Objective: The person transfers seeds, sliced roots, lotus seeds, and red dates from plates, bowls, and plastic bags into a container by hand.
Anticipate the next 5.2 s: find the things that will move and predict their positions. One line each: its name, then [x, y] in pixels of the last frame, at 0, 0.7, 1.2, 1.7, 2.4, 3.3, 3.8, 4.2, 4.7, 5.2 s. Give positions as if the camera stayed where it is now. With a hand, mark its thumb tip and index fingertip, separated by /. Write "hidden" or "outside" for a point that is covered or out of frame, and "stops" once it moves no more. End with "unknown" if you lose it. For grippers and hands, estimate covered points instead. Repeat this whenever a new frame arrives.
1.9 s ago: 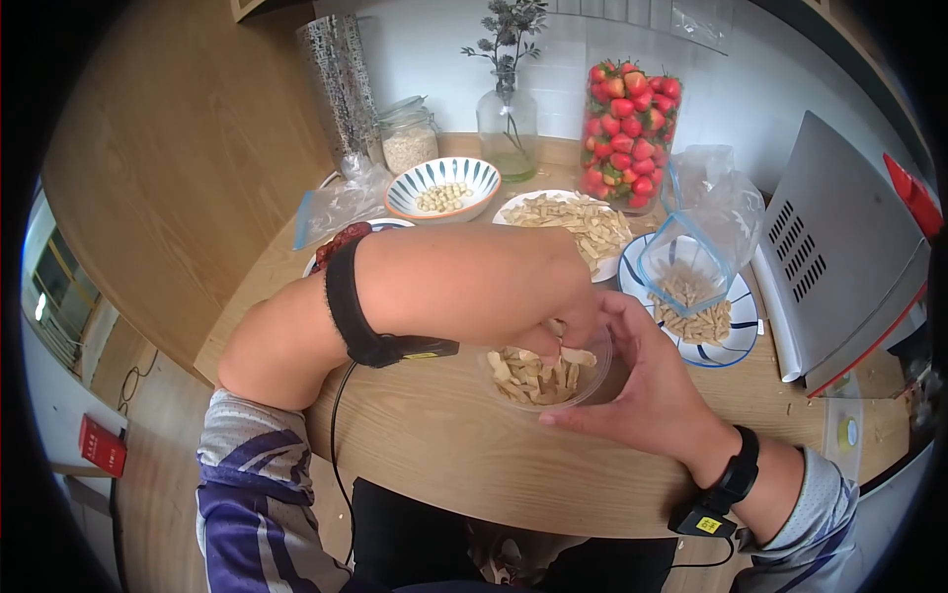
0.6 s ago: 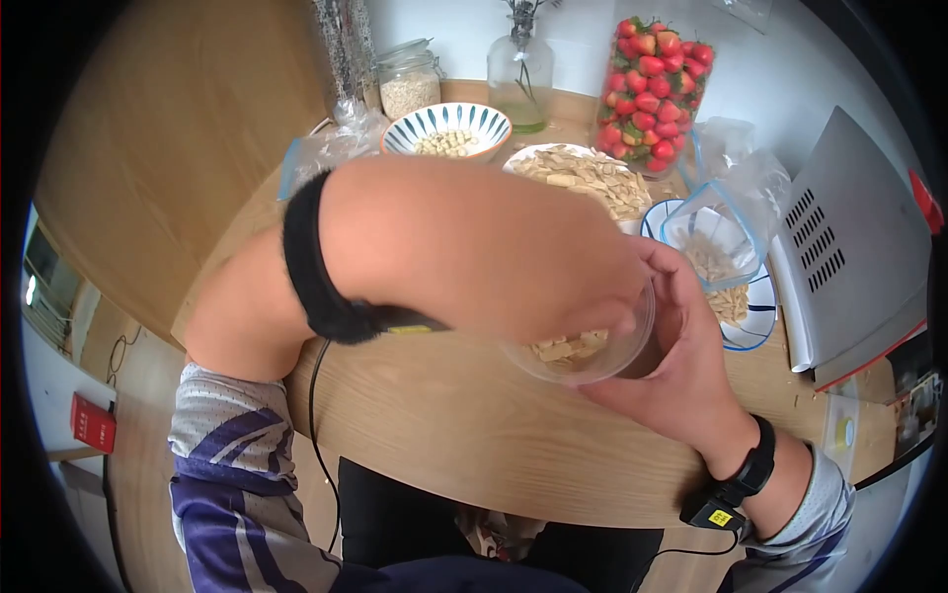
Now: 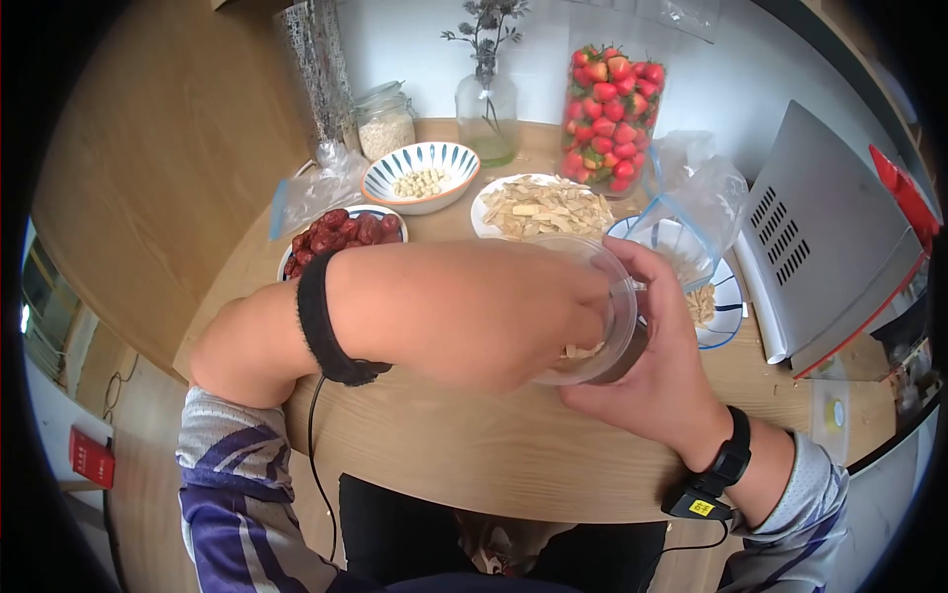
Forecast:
clear round plastic container: [581, 314] [607, 295] [607, 313] [572, 348] [538, 337] [541, 304] [583, 230] [553, 164] [514, 146] [503, 189]
bunch of pale sliced roots: [581, 348] hidden hidden [569, 316] [559, 177] hidden hidden hidden hidden hidden
left hand: [546, 351]/[569, 342] [583, 381]/[565, 339] [603, 376]/[555, 364] [605, 327]/[553, 341] [591, 138]/[563, 155] [536, 144]/[555, 124] [530, 181]/[532, 156] [485, 159]/[474, 145] [452, 149]/[441, 145] [434, 142]/[448, 147]
right hand: [563, 384]/[606, 249] [567, 366]/[629, 232] [565, 383]/[602, 255] [543, 397]/[565, 287] [529, 403]/[552, 285] [525, 367]/[567, 241] [572, 285]/[628, 196] [556, 201]/[578, 118] [568, 152]/[498, 108] [520, 241]/[543, 94]

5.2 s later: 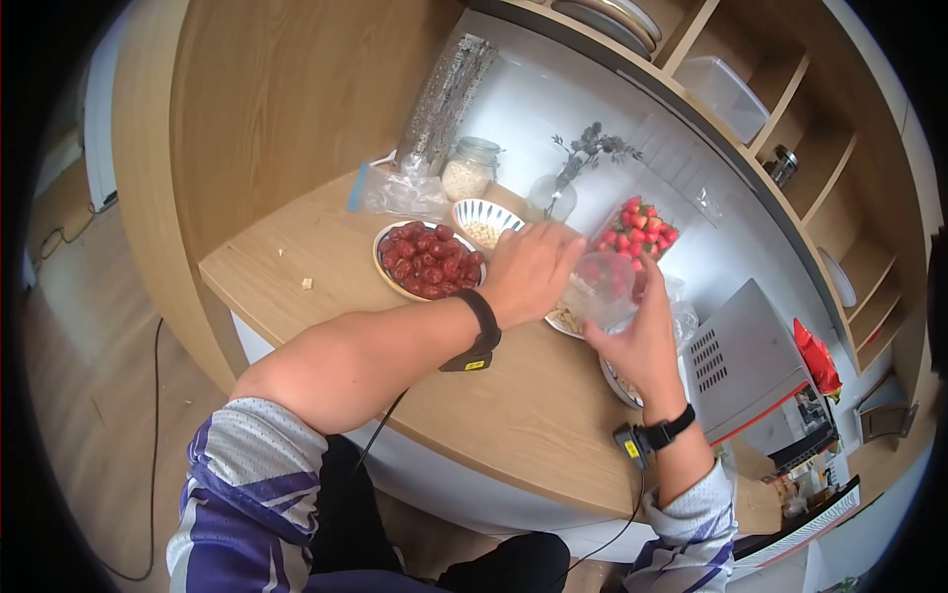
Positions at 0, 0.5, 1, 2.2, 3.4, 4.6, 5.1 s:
clear round plastic container: [601, 291] [549, 376] [549, 361] stops
left hand: [574, 243]/[564, 243] [592, 241]/[577, 243] [510, 245]/[510, 229] [507, 210]/[498, 201] [456, 299]/[481, 279] [529, 246]/[504, 241] [530, 251]/[500, 250]
right hand: [591, 320]/[641, 252] [544, 421]/[574, 341] [544, 405]/[570, 339] [543, 415]/[581, 332] stops

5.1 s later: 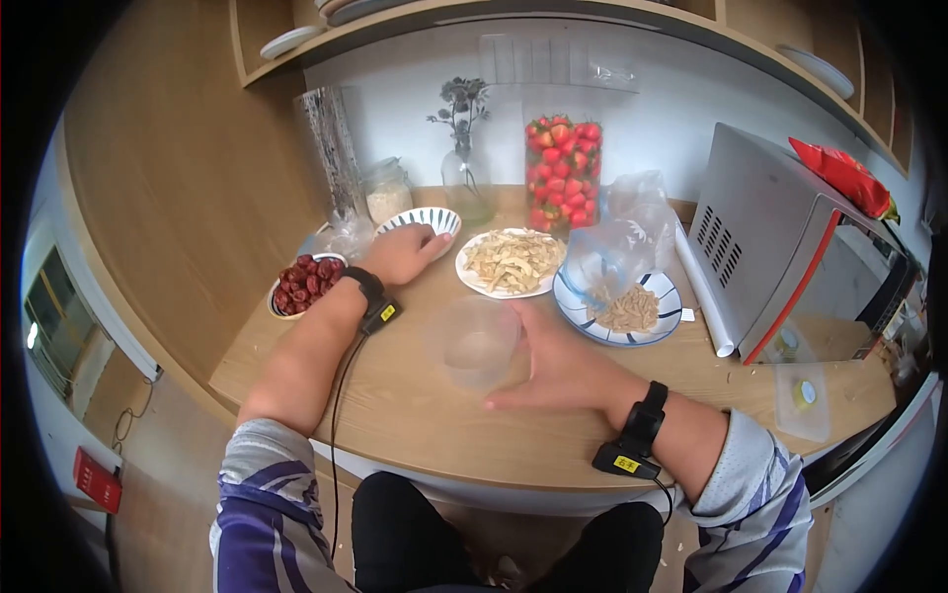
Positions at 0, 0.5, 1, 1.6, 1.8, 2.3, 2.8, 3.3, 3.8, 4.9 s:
bunch of white lotus seeds: hidden hidden hidden hidden [460, 265] [461, 282] [465, 288] [471, 290] [470, 289] [477, 349]
left hand: [445, 237]/[428, 250] [446, 242]/[431, 250] [445, 242]/[431, 251] [444, 220]/[443, 235] [486, 256]/[473, 275] [493, 272]/[474, 290] [498, 275]/[477, 290] [499, 286]/[485, 296] [498, 283]/[485, 290] [503, 311]/[475, 306]

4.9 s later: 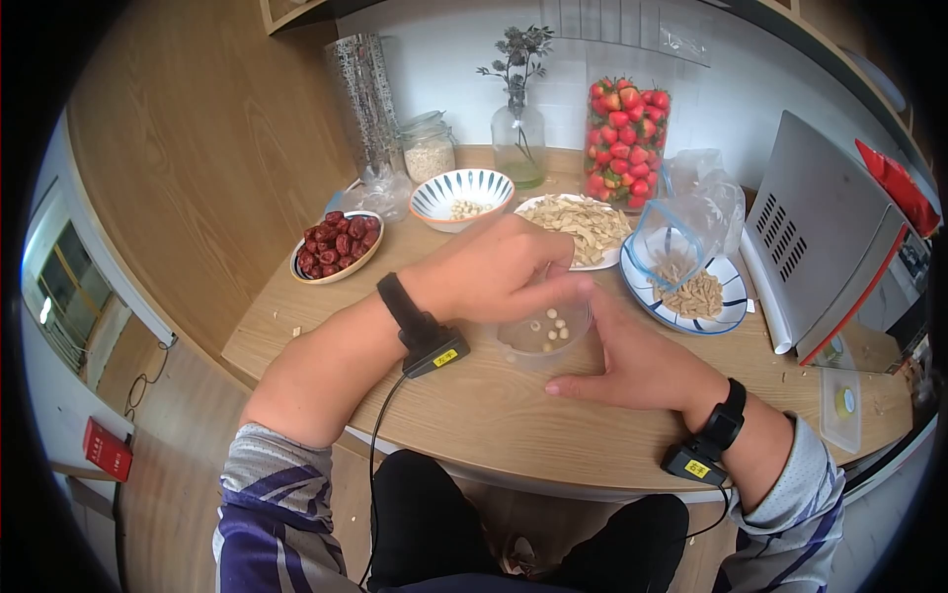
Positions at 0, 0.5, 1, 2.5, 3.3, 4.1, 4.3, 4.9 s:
left hand: [579, 287]/[544, 278] [579, 288]/[555, 277] [579, 306]/[568, 280] [468, 190]/[460, 184] [477, 206]/[466, 208] [478, 191]/[466, 201] [515, 191]/[496, 206] [566, 259]/[529, 269]

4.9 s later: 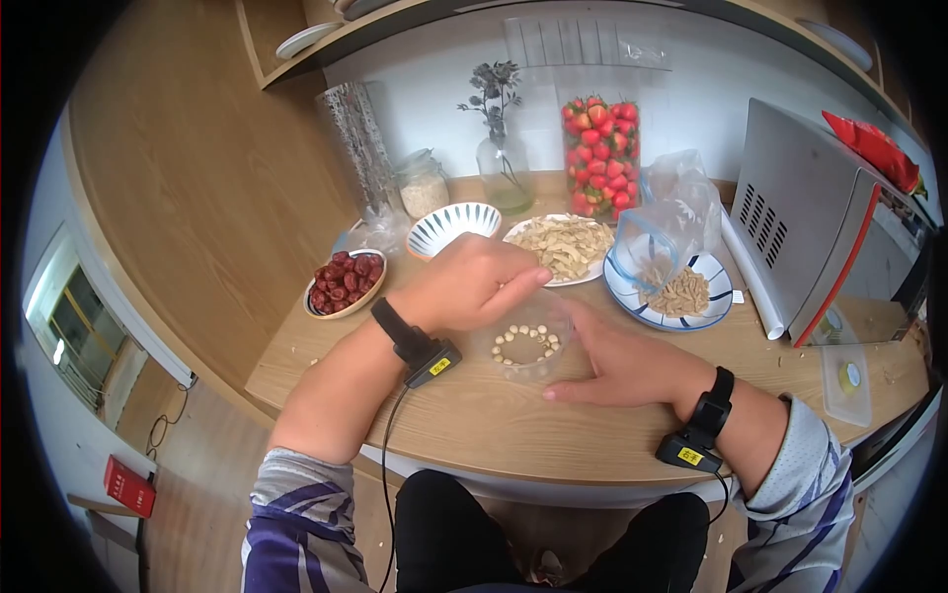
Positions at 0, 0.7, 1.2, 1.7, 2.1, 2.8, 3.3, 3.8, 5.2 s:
left hand: [542, 277]/[513, 289] [552, 296]/[513, 295] [559, 324]/[539, 299] [554, 344]/[586, 279] [556, 313]/[590, 279] [471, 239]/[466, 240] [484, 250]/[474, 252] [464, 251]/[464, 248] [437, 245]/[441, 244]

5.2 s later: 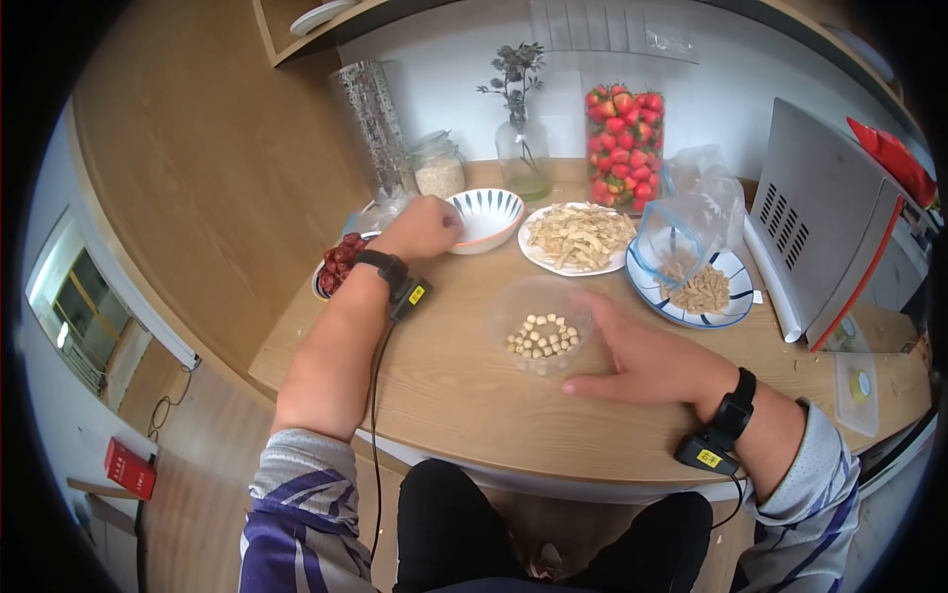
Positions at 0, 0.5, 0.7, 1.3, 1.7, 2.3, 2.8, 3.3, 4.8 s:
clear round plastic container: [542, 326] [542, 326] [542, 326] [542, 326] [549, 326] [514, 182] [527, 217] [548, 235] [502, 171]
clear zip bag with blue seal: [689, 219] [689, 219] [689, 219] [689, 219] [681, 224] [644, 253] [603, 290] [596, 305] [576, 314]
bunch of white lotus seeds: [542, 337] [542, 337] [542, 337] [542, 337] [551, 340] [511, 198] [502, 224] [551, 270] [603, 365]
left hand: [453, 228]/[456, 228] [445, 239]/[456, 239] [447, 239]/[463, 236] [519, 332]/[557, 251] [511, 373]/[563, 281] [499, 227]/[509, 115] [527, 290]/[549, 149] [541, 308]/[562, 150] [509, 191]/[476, 131]

